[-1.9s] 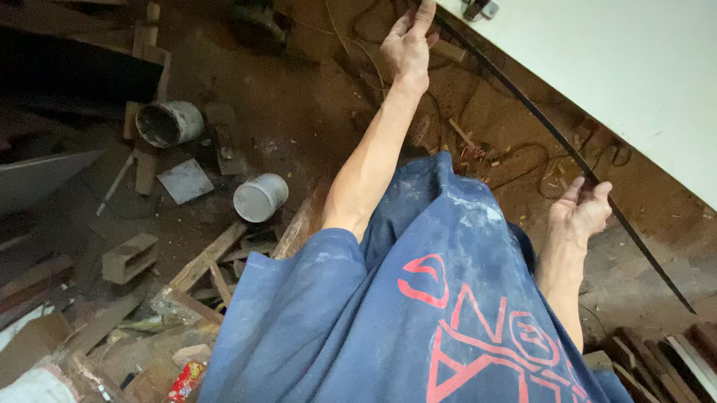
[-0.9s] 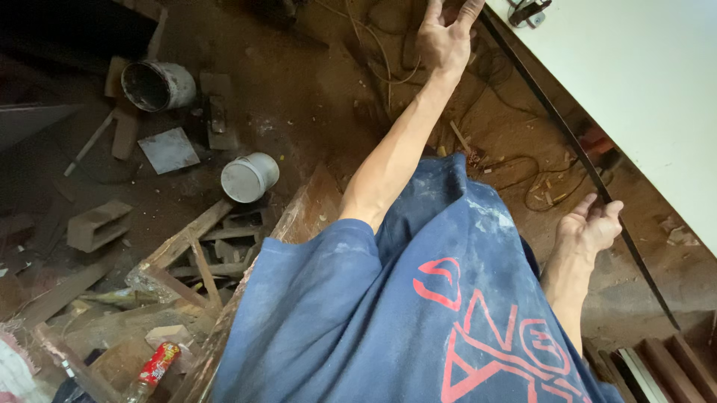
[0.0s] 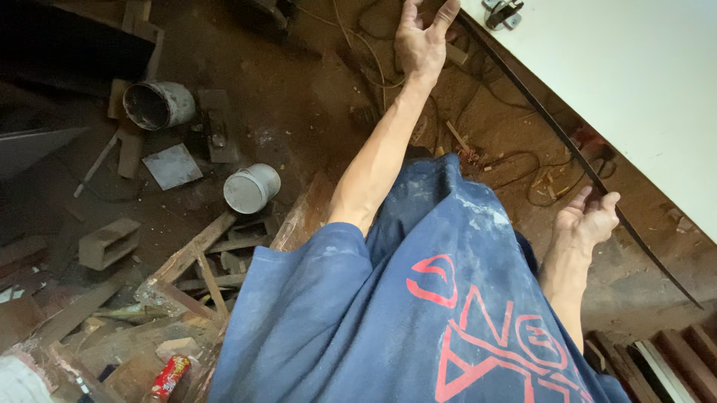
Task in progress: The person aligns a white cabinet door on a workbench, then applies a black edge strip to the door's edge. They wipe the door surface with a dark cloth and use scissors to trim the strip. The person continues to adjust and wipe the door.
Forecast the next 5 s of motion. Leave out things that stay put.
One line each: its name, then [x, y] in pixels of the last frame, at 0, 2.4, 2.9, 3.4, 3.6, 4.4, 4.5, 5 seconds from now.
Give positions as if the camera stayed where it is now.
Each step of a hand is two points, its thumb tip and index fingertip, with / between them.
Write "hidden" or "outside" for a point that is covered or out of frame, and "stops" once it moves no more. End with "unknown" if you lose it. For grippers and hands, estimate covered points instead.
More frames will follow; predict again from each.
black edge strip: [547, 116] [577, 118] [574, 119] [583, 125] [589, 127] stops
right hand: [621, 197]/[610, 188] [650, 185]/[639, 173] [648, 184]/[636, 173] [649, 182]/[635, 172] [646, 182]/[633, 174] [644, 180]/[632, 172] [643, 179]/[631, 171] [639, 177]/[629, 170]

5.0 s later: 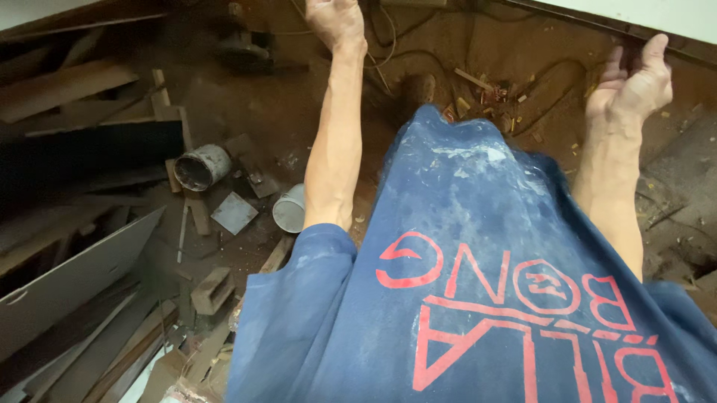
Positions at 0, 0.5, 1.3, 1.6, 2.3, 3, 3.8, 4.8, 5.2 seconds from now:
black edge strip: [566, 16] [584, 16] [606, 25] [583, 24] [601, 30] [573, 19] [542, 8] [564, 16] [588, 20]
left hand: outside outside outside outside outside outside/[430, 14] [511, 3]/[496, 11] [511, 1]/[495, 9] [568, 25]/[526, 24]
right hand: [667, 39]/[654, 36] [671, 34]/[658, 34] [665, 30]/[658, 32] [663, 33]/[653, 36] [658, 33]/[650, 36] [649, 29]/[651, 28] [643, 30]/[645, 26] [648, 28]/[639, 34] [644, 27]/[627, 39]

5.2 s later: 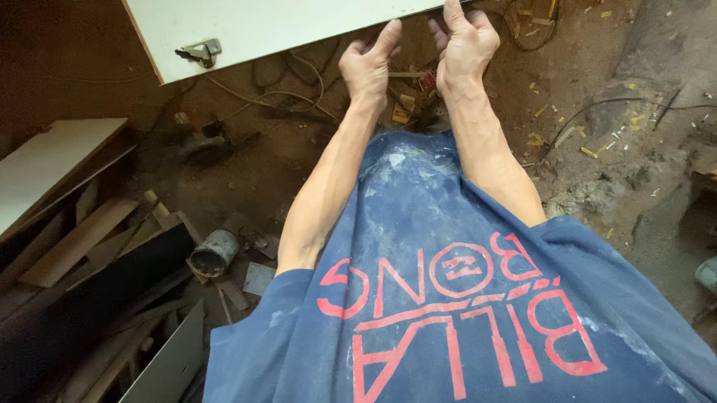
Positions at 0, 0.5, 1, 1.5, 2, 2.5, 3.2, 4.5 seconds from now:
black edge strip: [412, 15] [419, 16] [419, 19] [414, 17] [410, 16] [407, 14] [471, 3] [492, 1]
left hand: [394, 29]/[374, 36] [406, 20]/[400, 33] [405, 21]/[398, 29] [401, 22]/[392, 31] [397, 19]/[381, 30] [390, 18]/[384, 25] [430, 33]/[415, 44] outside
right hand: [456, 0]/[452, 14] [447, 4]/[444, 11] [446, 6]/[442, 15] [439, 4]/[436, 17] [425, 11]/[424, 15] [424, 18]/[431, 11] outside outside

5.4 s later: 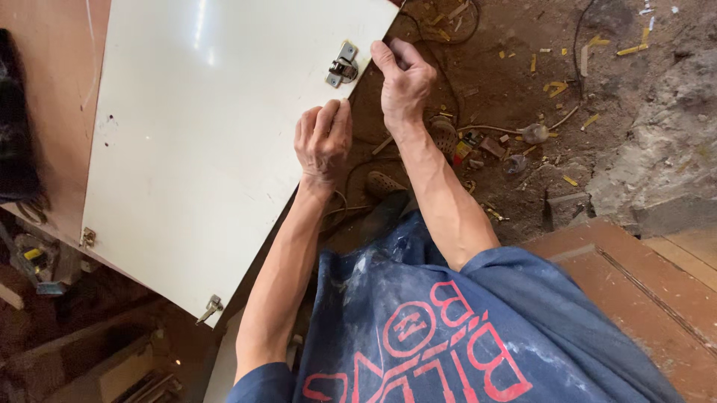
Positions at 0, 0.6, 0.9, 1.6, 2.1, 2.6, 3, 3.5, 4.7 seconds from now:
black edge strip: [298, 187] [294, 194] [321, 152] [308, 171] [308, 174] [309, 176] [319, 165] [314, 169] [284, 216]
left hand: [347, 111]/[344, 100] [348, 107]/[346, 100] [343, 111]/[333, 96] [336, 110]/[324, 86] [266, 133]/[257, 111] [269, 131]/[258, 108] [271, 131]/[256, 107] [270, 132]/[258, 108] [267, 247]/[269, 227]
right hand: [379, 44]/[381, 38] [377, 47]/[379, 46] [389, 41]/[377, 39] [368, 74]/[352, 69] [361, 88]/[361, 76] [354, 101]/[356, 91] [384, 63]/[383, 53] [335, 128]/[335, 116] [286, 222]/[289, 199]

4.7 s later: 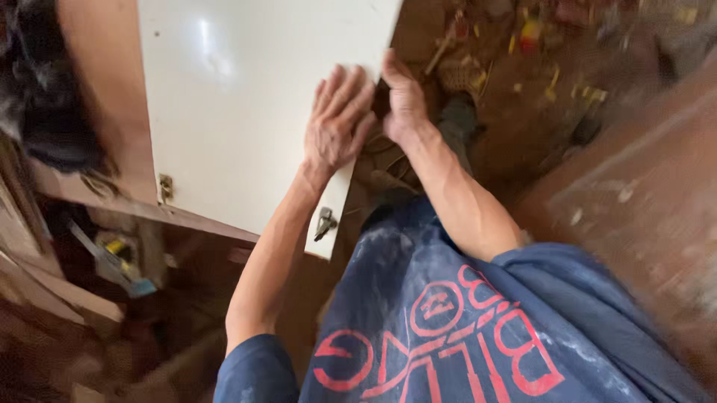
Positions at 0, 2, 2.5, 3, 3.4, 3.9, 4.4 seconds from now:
black edge strip: [383, 69] [349, 192] [351, 183] [367, 130] [387, 39] [392, 33] outside
right hand: [393, 61]/[380, 55] [348, 210]/[341, 210] [336, 251]/[336, 251] [369, 139]/[355, 134] [379, 95]/[368, 92] outside outside

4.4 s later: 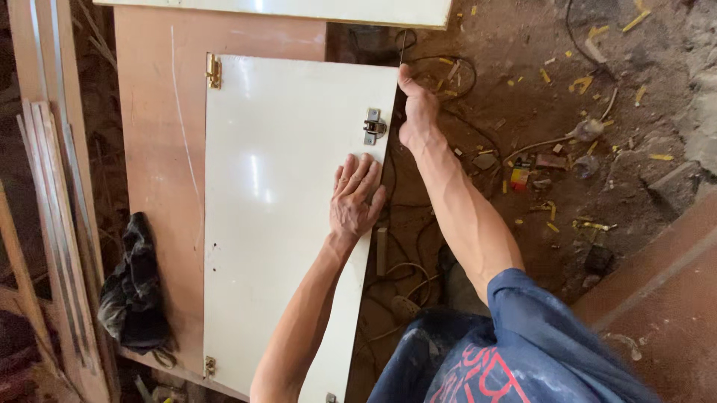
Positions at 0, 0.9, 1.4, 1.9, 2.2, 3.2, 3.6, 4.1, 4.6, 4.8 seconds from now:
black edge strip: [373, 229] [375, 237] [373, 237] [371, 246] stops
dark cloth: [134, 293] [134, 293] [134, 293] [134, 293] [134, 293] [134, 293] [85, 358] outside [305, 299] [302, 284]
left hand: [382, 187]/[375, 162] [378, 184]/[372, 160] [370, 214]/[368, 193] [349, 282]/[347, 263] [337, 278]/[333, 260] outside outside outside [284, 322]/[275, 317] [308, 304]/[285, 296]
right hand: [405, 73]/[390, 84] [390, 129]/[381, 137] [392, 143]/[377, 145] [373, 248]/[375, 240] [368, 244]/[371, 239] [167, 293]/[137, 289] [76, 339]/[59, 343] outside [364, 295]/[368, 289] [358, 269]/[372, 258]

